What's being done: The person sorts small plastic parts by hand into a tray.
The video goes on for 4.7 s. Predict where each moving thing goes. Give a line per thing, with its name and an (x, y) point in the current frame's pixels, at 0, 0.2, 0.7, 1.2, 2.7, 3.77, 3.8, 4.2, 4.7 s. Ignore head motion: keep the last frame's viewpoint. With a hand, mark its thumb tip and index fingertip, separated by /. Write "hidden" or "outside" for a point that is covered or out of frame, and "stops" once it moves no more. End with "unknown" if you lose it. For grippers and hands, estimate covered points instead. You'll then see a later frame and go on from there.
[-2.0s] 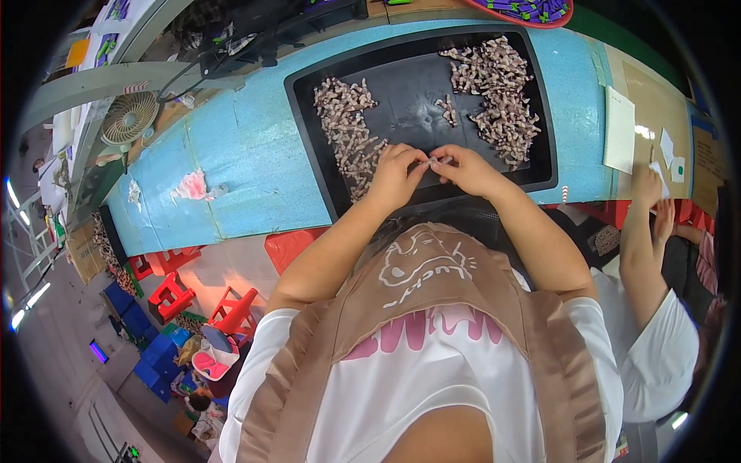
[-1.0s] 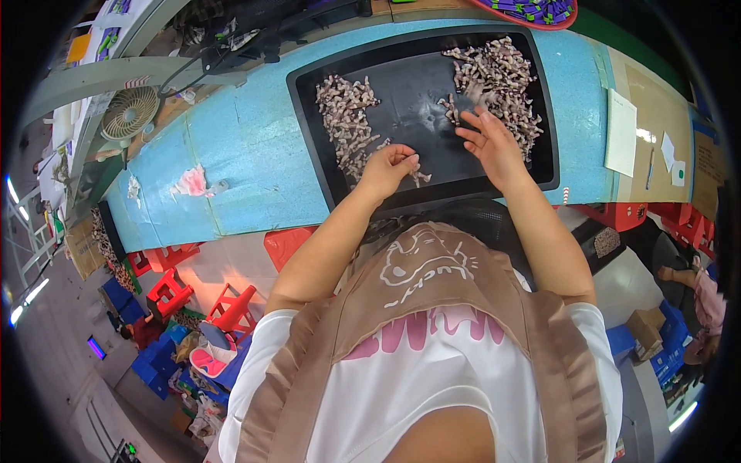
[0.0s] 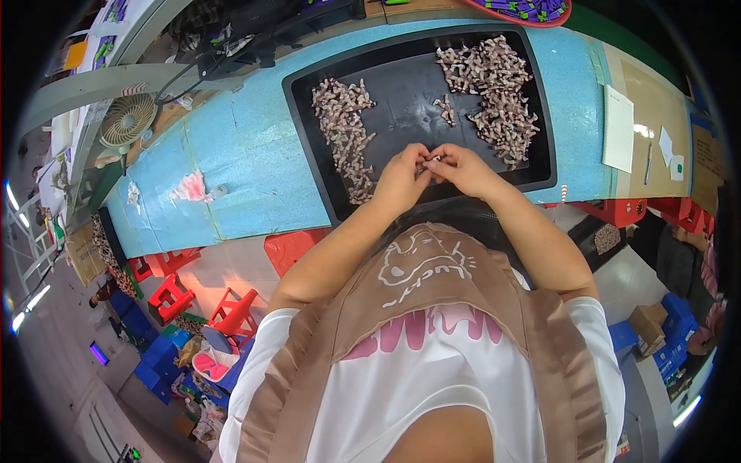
small pinkish plastic part: (431, 163) (459, 111) hidden hidden hidden hidden hidden hidden hidden
left hand: (430, 171)/(424, 155) (399, 178)/(388, 157) (387, 172)/(381, 162) (401, 176)/(391, 163) (373, 169)/(363, 154) (378, 158)/(376, 152) (379, 159)/(376, 151) (384, 163)/(379, 155) (391, 179)/(390, 163)
right hand: (429, 165)/(427, 160) (467, 127)/(458, 124) (444, 149)/(441, 145) (459, 126)/(447, 126) (463, 127)/(451, 125) (444, 144)/(437, 143) (442, 147)/(436, 145) (439, 153)/(434, 149) (474, 117)/(456, 114)

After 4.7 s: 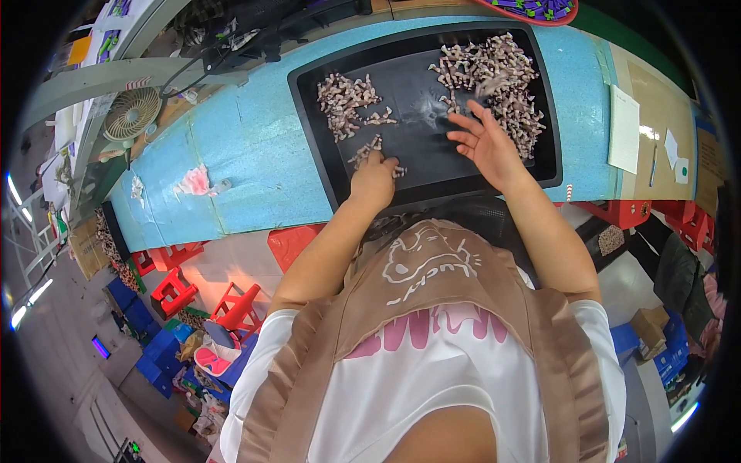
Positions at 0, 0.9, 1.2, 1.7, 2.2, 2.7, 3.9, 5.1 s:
small pinkish plastic part: hidden (403, 167) (439, 134) hidden hidden hidden hidden hidden
small pinkish plastic part: hidden (411, 177) (411, 177) (425, 168) (430, 171) hidden hidden hidden
left hand: (397, 175)/(396, 158) (408, 174)/(399, 159) (403, 147)/(392, 141) (433, 171)/(427, 158) (425, 179)/(421, 173) (370, 148)/(363, 130) (396, 140)/(395, 127) (362, 126)/(351, 108)
right hand: (482, 114)/(463, 110) (444, 159)/(440, 146) (452, 147)/(447, 147) (438, 159)/(434, 156) (443, 160)/(444, 148) (478, 120)/(458, 118) (462, 131)/(454, 126) (499, 112)/(480, 110)

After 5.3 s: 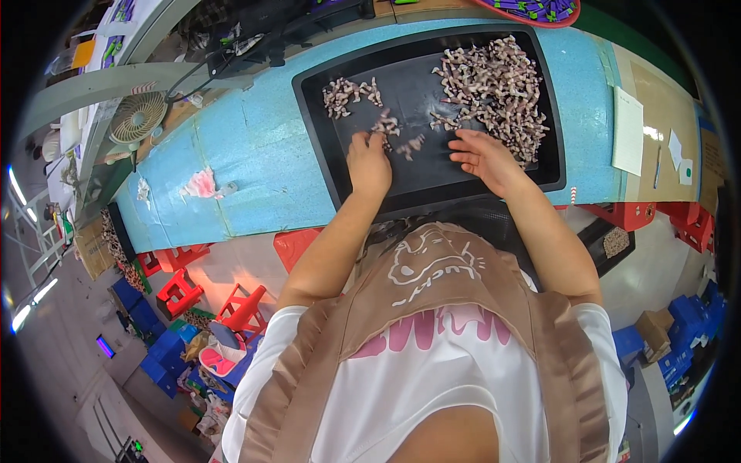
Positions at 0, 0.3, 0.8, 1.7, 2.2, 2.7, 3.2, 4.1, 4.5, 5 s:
small pinkish plastic part: hidden hidden hidden (554, 71) (554, 71) (554, 71) (554, 71) (554, 71) (554, 71) (564, 84)
handful of pinkish plastic parts: hidden hidden hidden hidden hidden (369, 159) (400, 149) (452, 159) hidden hidden
left hand: (378, 151)/(380, 133) (414, 159)/(406, 145) (433, 180)/(426, 166) (380, 142)/(379, 132) (399, 157)/(396, 138) (447, 178)/(439, 151) (398, 159)/(396, 142) (431, 133)/(422, 124) (385, 109)/(370, 89) (407, 148)/(399, 135)
right hand: (468, 134)/(458, 135) (440, 164)/(436, 159) (484, 127)/(474, 126) (481, 126)/(466, 123) (490, 122)/(476, 119) (440, 165)/(436, 161) (456, 144)/(451, 143) (455, 151)/(447, 147) (517, 101)/(506, 103) (558, 86)/(561, 78)

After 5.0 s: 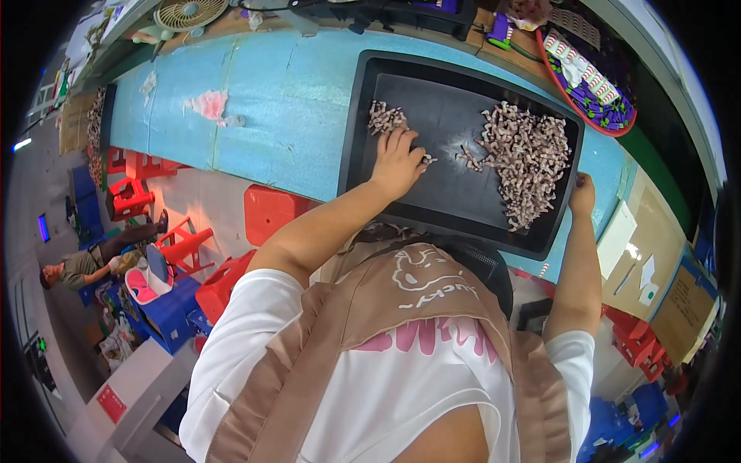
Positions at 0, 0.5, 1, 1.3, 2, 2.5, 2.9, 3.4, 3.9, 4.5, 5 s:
small bunch of pinkish plastic parts: (382, 117) (382, 117) (382, 117) (382, 117) (382, 117) (382, 117) (382, 117) (382, 117) (402, 122) (427, 150) (453, 193)
left hand: (423, 166)/(422, 151) (450, 180)/(446, 169) (416, 155)/(426, 138) (399, 137)/(411, 118) (388, 157)/(394, 146) (405, 146)/(408, 126) (455, 173)/(450, 157) (447, 174)/(451, 154) (423, 166)/(420, 142) (434, 195)/(436, 179) (437, 173)/(437, 152)
right hand: (572, 176)/(578, 171) (535, 205)/(545, 193) (468, 200)/(474, 182) (452, 208)/(457, 192) (450, 204)/(454, 190) (441, 216)/(446, 201) (440, 217)/(446, 202) (440, 217)/(445, 203) (439, 217)/(444, 201) (454, 226)/(459, 211) (481, 235)/(487, 219)

